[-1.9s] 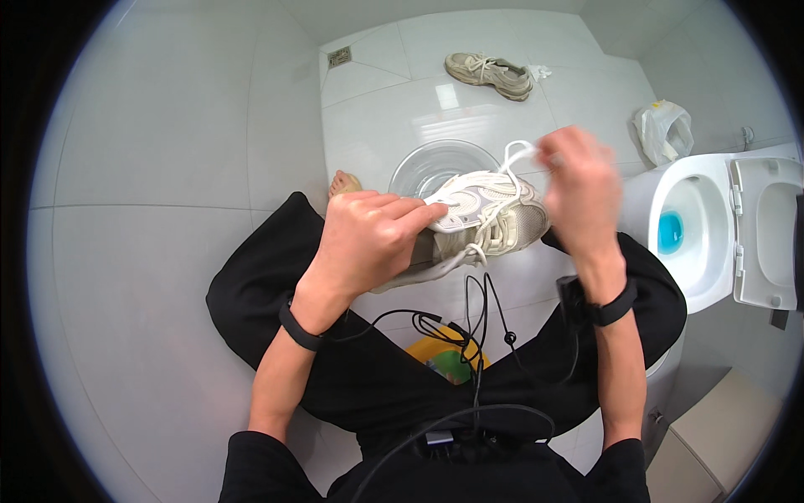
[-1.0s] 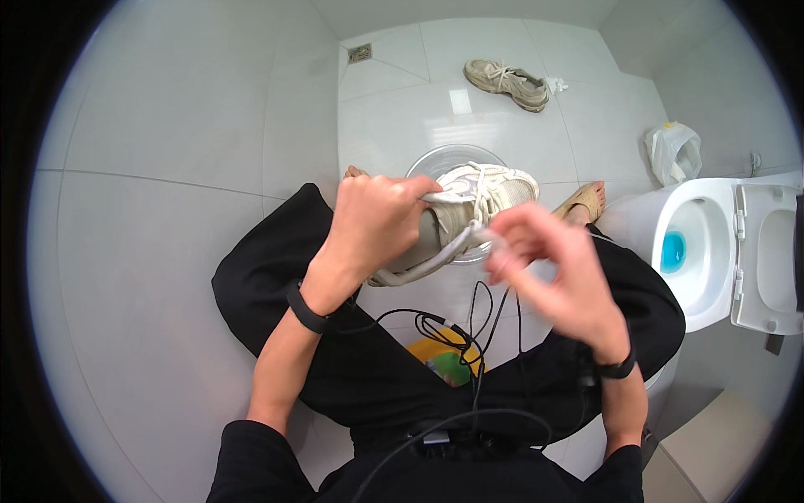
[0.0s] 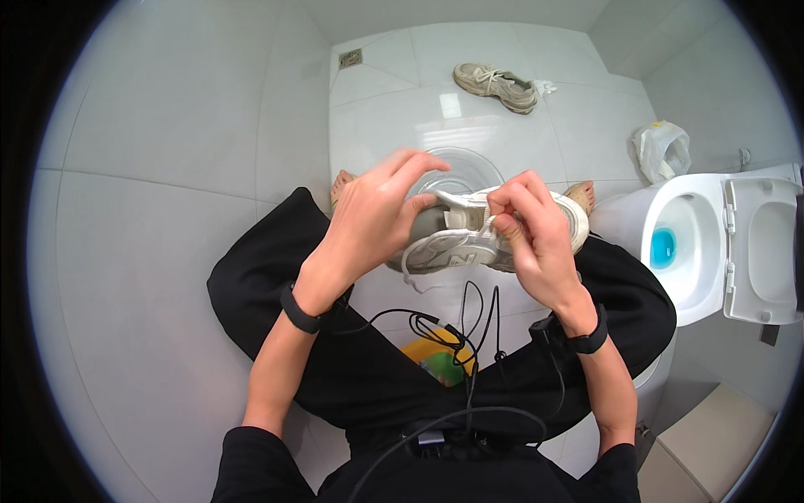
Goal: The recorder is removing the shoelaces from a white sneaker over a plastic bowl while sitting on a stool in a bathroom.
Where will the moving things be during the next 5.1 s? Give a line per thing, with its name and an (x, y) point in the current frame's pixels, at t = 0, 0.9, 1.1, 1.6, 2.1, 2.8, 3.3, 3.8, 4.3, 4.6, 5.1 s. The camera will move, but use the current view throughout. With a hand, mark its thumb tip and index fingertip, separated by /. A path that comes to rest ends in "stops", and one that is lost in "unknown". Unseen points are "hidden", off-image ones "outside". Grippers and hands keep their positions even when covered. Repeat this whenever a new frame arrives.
white sneaker: (467, 233) (434, 236) (438, 226) (433, 220) (452, 216) (460, 220) (433, 218) (450, 219) (438, 227) (468, 207) (467, 217)
white shoelace: (487, 220) (464, 224) (467, 220) (460, 199) (486, 184) (514, 184) (460, 215) (521, 191) (484, 229) (495, 190) (494, 192)
left hand: (433, 195)/(439, 185) (438, 214)/(440, 206) (439, 218)/(439, 209) (432, 207)/(433, 197) (432, 203)/(431, 192) (422, 204)/(419, 190) (427, 206)/(429, 202) (436, 215)/(435, 211) (443, 249)/(448, 246) (462, 262)/(455, 253) (418, 212)/(445, 203)
right hand: (492, 218)/(492, 211) (457, 258)/(486, 233) (477, 226)/(491, 221) (474, 216)/(482, 193) (523, 180)/(530, 166) (628, 147)/(628, 154) (472, 225)/(479, 207) (629, 153)/(642, 145) (480, 236)/(498, 250) (510, 198)/(511, 207) (508, 217)/(516, 233)

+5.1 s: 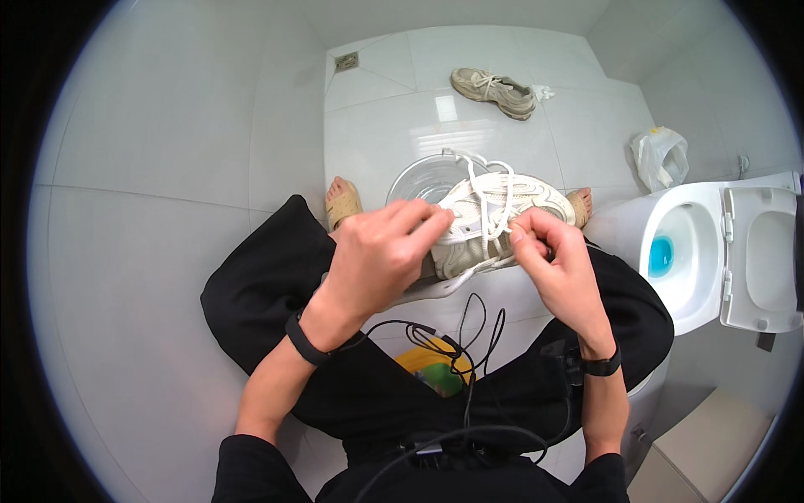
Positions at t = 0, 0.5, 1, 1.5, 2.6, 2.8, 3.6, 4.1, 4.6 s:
white sneaker: (467, 233) (447, 228) (455, 221) (455, 212) (455, 208) (451, 209) (449, 206) (449, 206) (440, 201)
white shoelace: (495, 207) (473, 208) (480, 201) (487, 192) (490, 193) (486, 192) (489, 193) (482, 188) (508, 189)
left hand: (417, 226)/(445, 218) (399, 213)/(424, 205) (409, 209)/(428, 204) (408, 202)/(424, 193) (400, 203)/(424, 186) (393, 201)/(419, 184) (391, 196)/(410, 178) (395, 199)/(416, 184) (385, 197)/(413, 187)
right hand: (509, 233)/(516, 249) (481, 246)/(501, 254) (515, 209)/(535, 226) (547, 188)/(561, 199) (489, 215)/(489, 243) (552, 189)/(541, 218) (571, 172)/(559, 194) (493, 205)/(482, 222) (606, 184)/(613, 187)

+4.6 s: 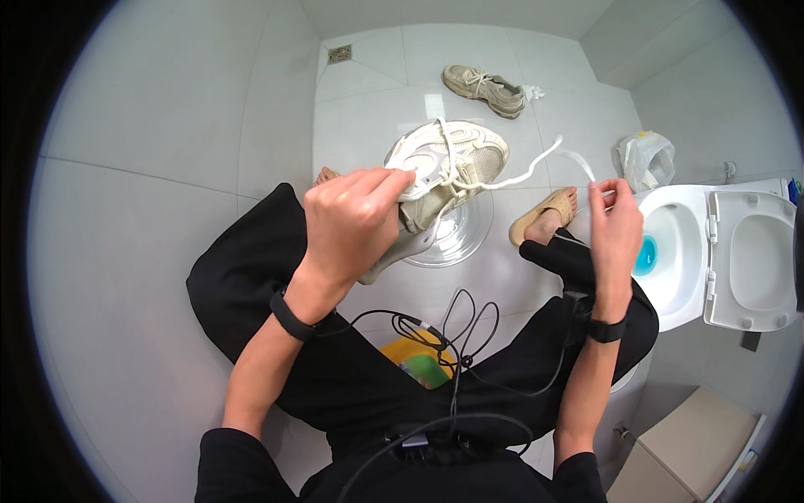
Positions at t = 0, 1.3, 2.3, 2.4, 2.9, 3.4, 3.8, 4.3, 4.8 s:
white sneaker: (431, 192) (445, 227) (442, 232) (444, 232) (447, 232) (457, 236) (454, 241) (450, 239) (445, 223)
white shoelace: (496, 184) (467, 226) (468, 230) (467, 242) (477, 229) (503, 227) (485, 243) (481, 244) (476, 215)
left hand: (378, 187)/(405, 178) (408, 218)/(427, 214) (415, 221)/(426, 222) (416, 224)/(426, 224) (416, 223)/(428, 222) (419, 225)/(435, 225) (417, 232)/(431, 230) (419, 232)/(436, 231) (399, 208)/(417, 204)
right hand: (593, 182)/(600, 186) (464, 230)/(477, 223) (467, 233)/(470, 215) (470, 232)/(474, 221) (505, 205)/(508, 190) (593, 193)/(595, 187) (529, 211)/(525, 202) (484, 232)/(483, 216) (500, 229)/(504, 207)

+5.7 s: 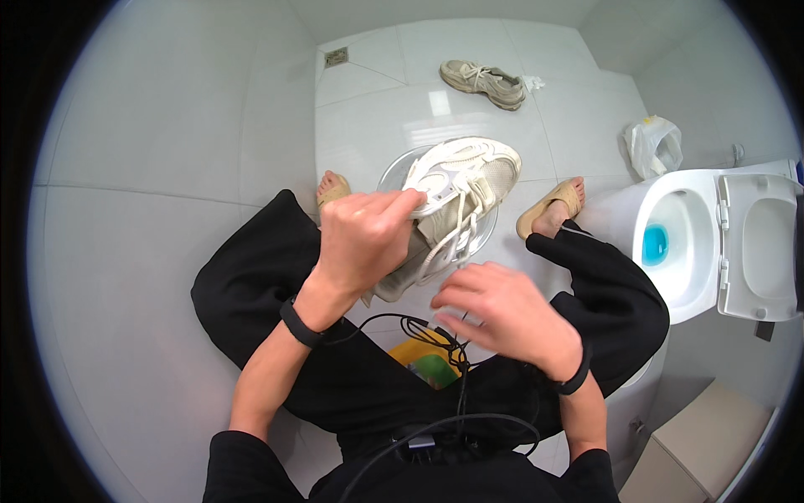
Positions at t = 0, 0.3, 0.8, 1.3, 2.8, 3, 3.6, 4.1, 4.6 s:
white sneaker: (442, 210) (460, 218) (455, 234) (435, 232) (472, 246) (446, 244) (453, 238) (454, 231) (435, 241)
white shoelace: (464, 211) (478, 219) (474, 233) (454, 232) (485, 238) (474, 243) (485, 233) (501, 210) (463, 260)
left hand: (395, 211)/(415, 203) (402, 218)/(427, 210) (412, 224)/(435, 226) (381, 203)/(407, 201) (433, 231)/(427, 222) (435, 240)/(436, 234) (423, 228)/(421, 231) (421, 232)/(417, 234) (421, 237)/(419, 238)
right hand: (448, 310)/(451, 298) (494, 222)/(509, 215) (482, 236)/(500, 218) (479, 253)/(469, 240) (529, 228)/(536, 223) (481, 260)/(499, 247) (514, 217)/(527, 198) (595, 196)/(599, 194) (472, 253)/(478, 245)

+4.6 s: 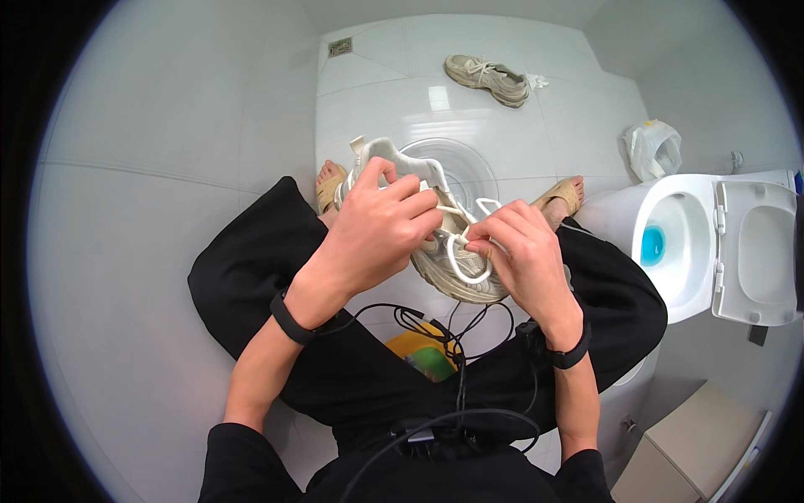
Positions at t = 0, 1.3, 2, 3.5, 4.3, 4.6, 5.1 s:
white sneaker: (437, 229) (436, 226) (427, 235) (467, 192) (448, 212) (434, 201) (444, 212)
white shoelace: (465, 249) (499, 179) (472, 230) (473, 161) (511, 199) (463, 181) (472, 199)
left hand: (423, 225)/(422, 225) (417, 237)/(416, 235) (430, 280)/(438, 274) (392, 204)/(418, 193) (371, 203)/(396, 195) (362, 194)/(385, 186) (373, 205)/(396, 195)
right hand: (474, 242)/(481, 235) (592, 196)/(603, 180) (477, 258)/(489, 221) (642, 189)/(637, 210) (628, 205)/(626, 209) (561, 204)/(563, 181) (653, 287)/(654, 302)

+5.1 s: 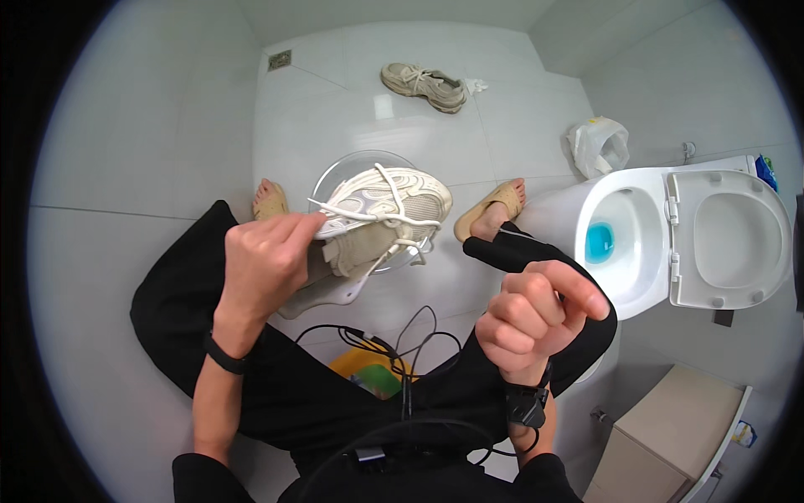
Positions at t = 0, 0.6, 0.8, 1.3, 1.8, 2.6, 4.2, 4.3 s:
white sneaker: (364, 233) (369, 239) (366, 241) (365, 242) (373, 243) (362, 244) (375, 214) (372, 204)
white shoelace: (392, 218) (398, 225) (395, 227) (397, 229) (410, 245) (405, 230) (501, 239) (541, 245)
left hand: (293, 232)/(314, 220) (300, 237)/(317, 226) (298, 240)/(315, 229) (307, 241)/(322, 231) (318, 247)/(338, 229) (307, 233)/(324, 223) (303, 194)/(311, 180) (295, 194)/(304, 181)
right hand: (586, 301)/(589, 315) (607, 296)/(609, 307) (598, 294)/(602, 303) (565, 292)/(565, 271) (438, 251)/(451, 227) (410, 253)/(434, 236) (693, 299)/(688, 308) (735, 335)/(732, 329)

